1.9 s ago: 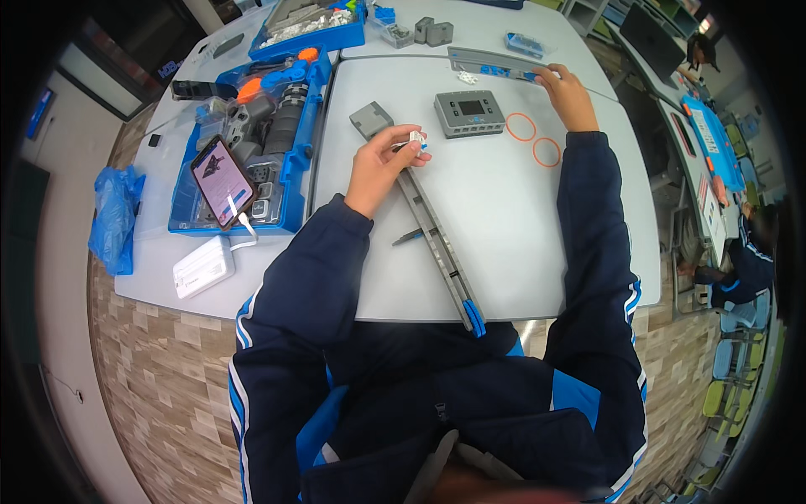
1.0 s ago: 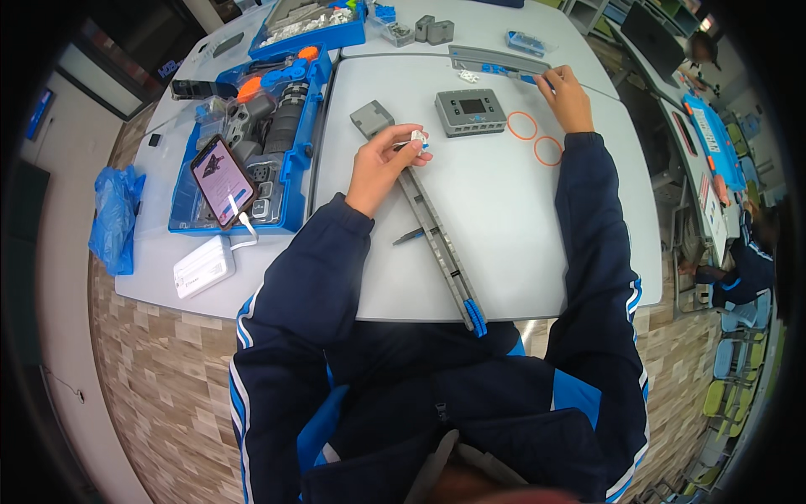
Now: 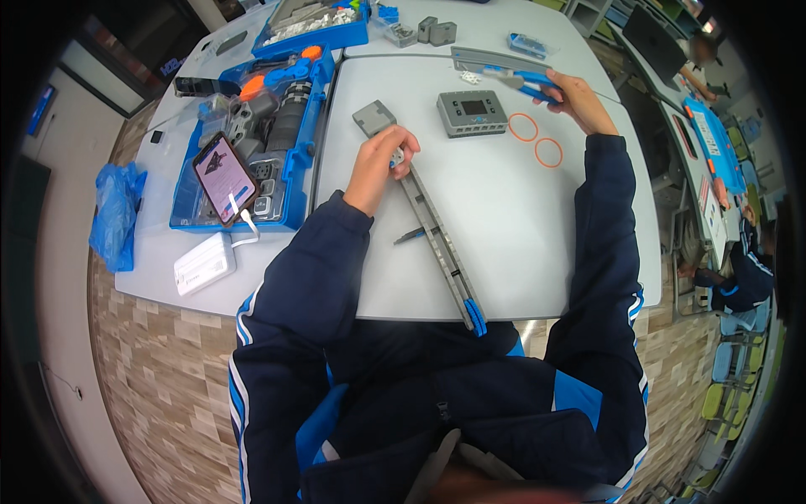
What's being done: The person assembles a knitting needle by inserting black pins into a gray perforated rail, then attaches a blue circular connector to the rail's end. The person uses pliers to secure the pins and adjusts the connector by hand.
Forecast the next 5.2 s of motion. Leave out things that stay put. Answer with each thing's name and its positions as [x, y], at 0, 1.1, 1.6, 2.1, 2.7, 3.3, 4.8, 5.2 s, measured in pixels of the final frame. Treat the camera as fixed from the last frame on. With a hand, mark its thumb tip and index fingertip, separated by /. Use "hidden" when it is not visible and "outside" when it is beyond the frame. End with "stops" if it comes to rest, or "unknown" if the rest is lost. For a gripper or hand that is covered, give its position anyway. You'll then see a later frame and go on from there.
blue-handled pliers: [523, 81] [589, 85] [585, 72] [490, 137] [475, 152] [529, 106] [533, 78] [533, 78]
small white connector plate: [397, 156] hidden [464, 60] [427, 118] [424, 135] [401, 113] [433, 148] [434, 147]
left hand: [405, 131]/[421, 140] [472, 64]/[470, 60] [465, 45]/[475, 50] [423, 116]/[433, 99] [428, 146]/[435, 120] [407, 127]/[412, 101] [437, 160]/[444, 138] [437, 159]/[443, 138]
right hand: [548, 69]/[559, 99] [607, 98]/[595, 107] [608, 88]/[588, 87] [513, 166]/[524, 158] [498, 176]/[497, 145] [554, 127]/[547, 116] [545, 85]/[548, 79] [546, 87]/[551, 82]

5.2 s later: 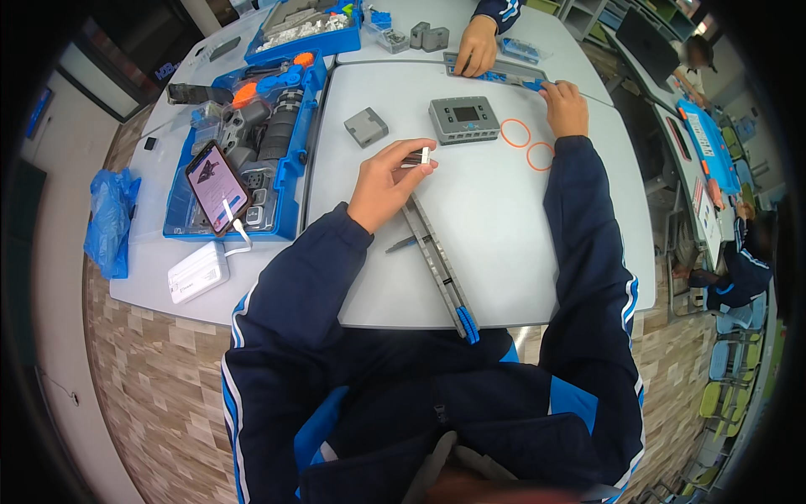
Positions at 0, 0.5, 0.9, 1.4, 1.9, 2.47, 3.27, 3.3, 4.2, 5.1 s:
blue-handled pliers: [526, 83] [529, 84] [525, 90] [588, 80] [599, 79] [543, 61] [446, 116] [443, 117] [452, 156] [518, 137]
small white connector plate: [426, 155] [414, 144] hidden hidden hidden [439, 83] [432, 137] [432, 138] [431, 181] [429, 153]
left hand: [429, 167]/[435, 146] [419, 133]/[436, 130] [486, 75]/[487, 92] [472, 73]/[457, 76] [485, 70]/[488, 63] [438, 75]/[457, 65] [446, 139]/[443, 140] [448, 143]/[442, 142] [427, 144]/[448, 161] [431, 147]/[441, 143]
right hand: [539, 91]/[544, 86] [549, 88]/[548, 87] [557, 87]/[542, 91] [615, 83]/[602, 81] [627, 86]/[611, 86] [582, 70]/[556, 73] [448, 153]/[450, 142] [450, 153]/[452, 142] [462, 167]/[464, 155] [529, 153]/[518, 132]

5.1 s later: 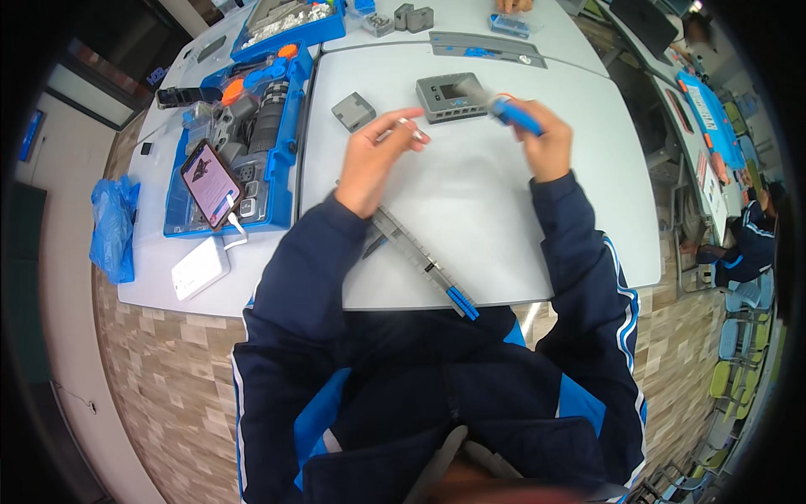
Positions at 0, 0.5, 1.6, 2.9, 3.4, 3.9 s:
blue-handled pliers: [506, 111] [559, 79] [559, 77] [539, 116] [533, 131] [533, 131]
gray perforated rail with blue wheel: [409, 248] [409, 248] [409, 248] [404, 244] [437, 172] [454, 152]
small white connector plate: [416, 132] hidden hidden [462, 73] stops
left hand: [416, 127]/[427, 122] [449, 44]/[448, 43] [469, 45]/[468, 45] [383, 246]/[371, 239] [409, 192]/[412, 178] [430, 155]/[428, 154]
right hand: [520, 126]/[507, 106] [558, 87]/[547, 87] [561, 84]/[540, 84] [534, 120]/[548, 114] [450, 172]/[433, 175] [455, 142]/[442, 160]

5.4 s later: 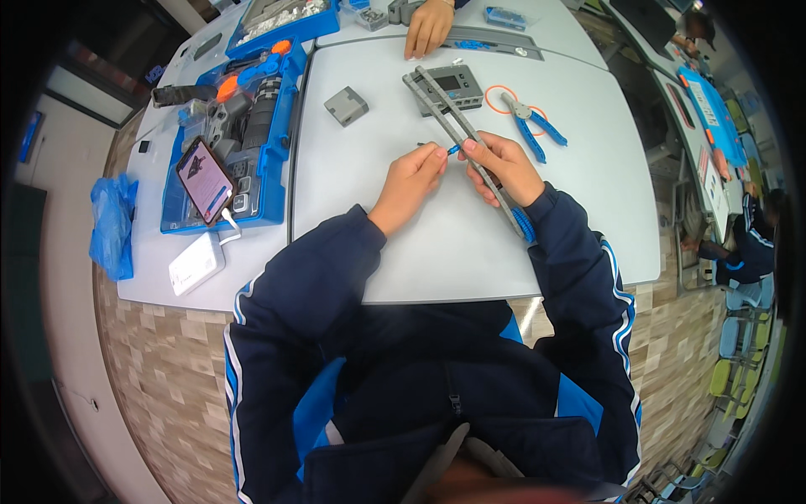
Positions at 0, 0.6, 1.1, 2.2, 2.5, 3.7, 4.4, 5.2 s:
gray perforated rail with blue wheel: [470, 151] [519, 134] [479, 158] [492, 148] [546, 133] [542, 131] [536, 134] [524, 135]
black pin: hidden hidden hidden [458, 175] [433, 148] hidden hidden hidden
left hand: [446, 151]/[442, 170] [440, 148]/[452, 163] [446, 169]/[446, 168] [438, 149]/[433, 179] [422, 140]/[423, 135] [527, 64]/[524, 55] [495, 73]/[496, 70] [514, 101]/[515, 104]
right hand: [468, 143]/[464, 163] [523, 111]/[502, 133] [462, 156]/[467, 173] [478, 180]/[478, 175] [536, 122]/[537, 125] [537, 110]/[533, 112] [536, 104]/[515, 105] [547, 97]/[513, 121]

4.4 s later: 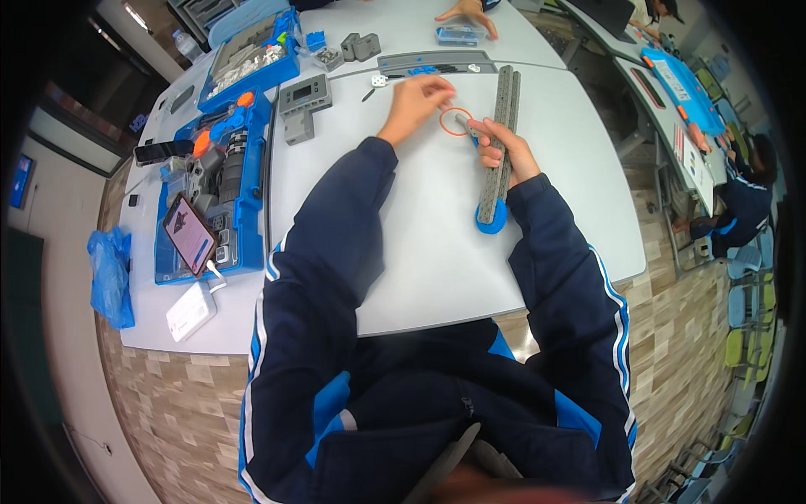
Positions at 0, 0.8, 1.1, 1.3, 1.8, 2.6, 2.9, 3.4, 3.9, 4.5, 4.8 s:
blue-handled pliers: [472, 131] [472, 131] [472, 131] [472, 131] [481, 141] [409, 172] [409, 173] [400, 172] [409, 173] [465, 126] [448, 81]
gray perforated rail with blue wheel: [499, 149] [486, 152] [477, 162] [474, 163] [392, 184] [367, 188] [367, 188] [366, 186] [372, 190] [358, 185] [361, 185]
left hand: [449, 95]/[450, 92] [465, 123]/[468, 124] [463, 138]/[458, 139] [452, 136]/[459, 140] [388, 150]/[406, 167] [370, 146]/[367, 164] [371, 148]/[368, 165] [374, 149]/[373, 162] [382, 156]/[380, 169] [360, 150]/[360, 163] [364, 151]/[362, 163]
right hand: [489, 120]/[471, 125] [498, 111]/[468, 142] [482, 119]/[458, 149] [483, 122]/[453, 156] [476, 143]/[489, 134] [436, 192]/[433, 178] [436, 190]/[436, 177] [431, 186]/[415, 157] [446, 179]/[426, 162] [491, 130]/[479, 114] [466, 89]/[462, 77]

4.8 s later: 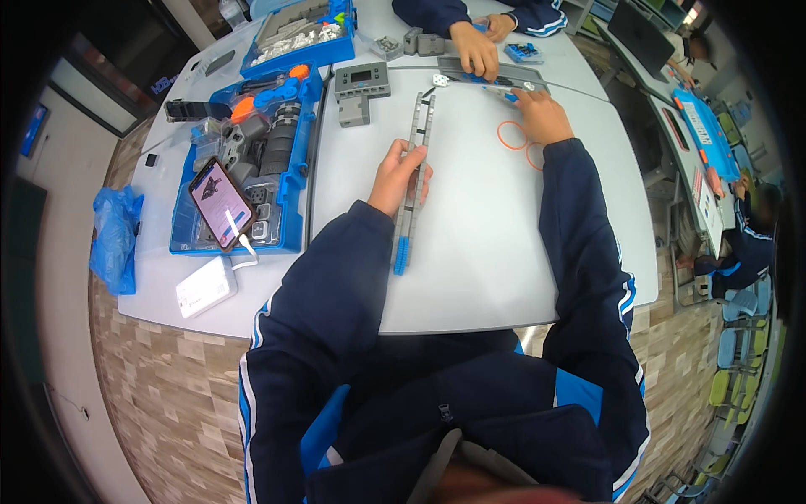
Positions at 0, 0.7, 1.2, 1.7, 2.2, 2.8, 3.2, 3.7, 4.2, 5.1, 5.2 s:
blue-handled pliers: [509, 94] [510, 90] [511, 90] [507, 91] [503, 97] [473, 165] [472, 179] stops
gray perforated rail with blue wheel: [414, 180] [419, 183] [419, 184] [420, 185] [407, 175] [404, 178] [394, 170] [447, 196] [448, 196] [461, 253] [471, 250]
left hand: [424, 147]/[418, 159] [430, 150]/[423, 159] [431, 151]/[424, 159] [430, 150]/[424, 161] [408, 136]/[412, 154] [403, 134]/[409, 149] [376, 128]/[398, 144] [445, 165]/[436, 177] [446, 167]/[435, 178] [442, 166]/[449, 179] [442, 169]/[450, 180]
right hand: [519, 104]/[516, 92] [511, 98]/[524, 92] [516, 99]/[524, 93] [506, 100]/[514, 91] [513, 101]/[520, 103] [483, 180]/[494, 172] [431, 210]/[435, 195] [448, 185]/[444, 175] [445, 183]/[448, 171] [451, 180]/[443, 193] [452, 179]/[445, 195]

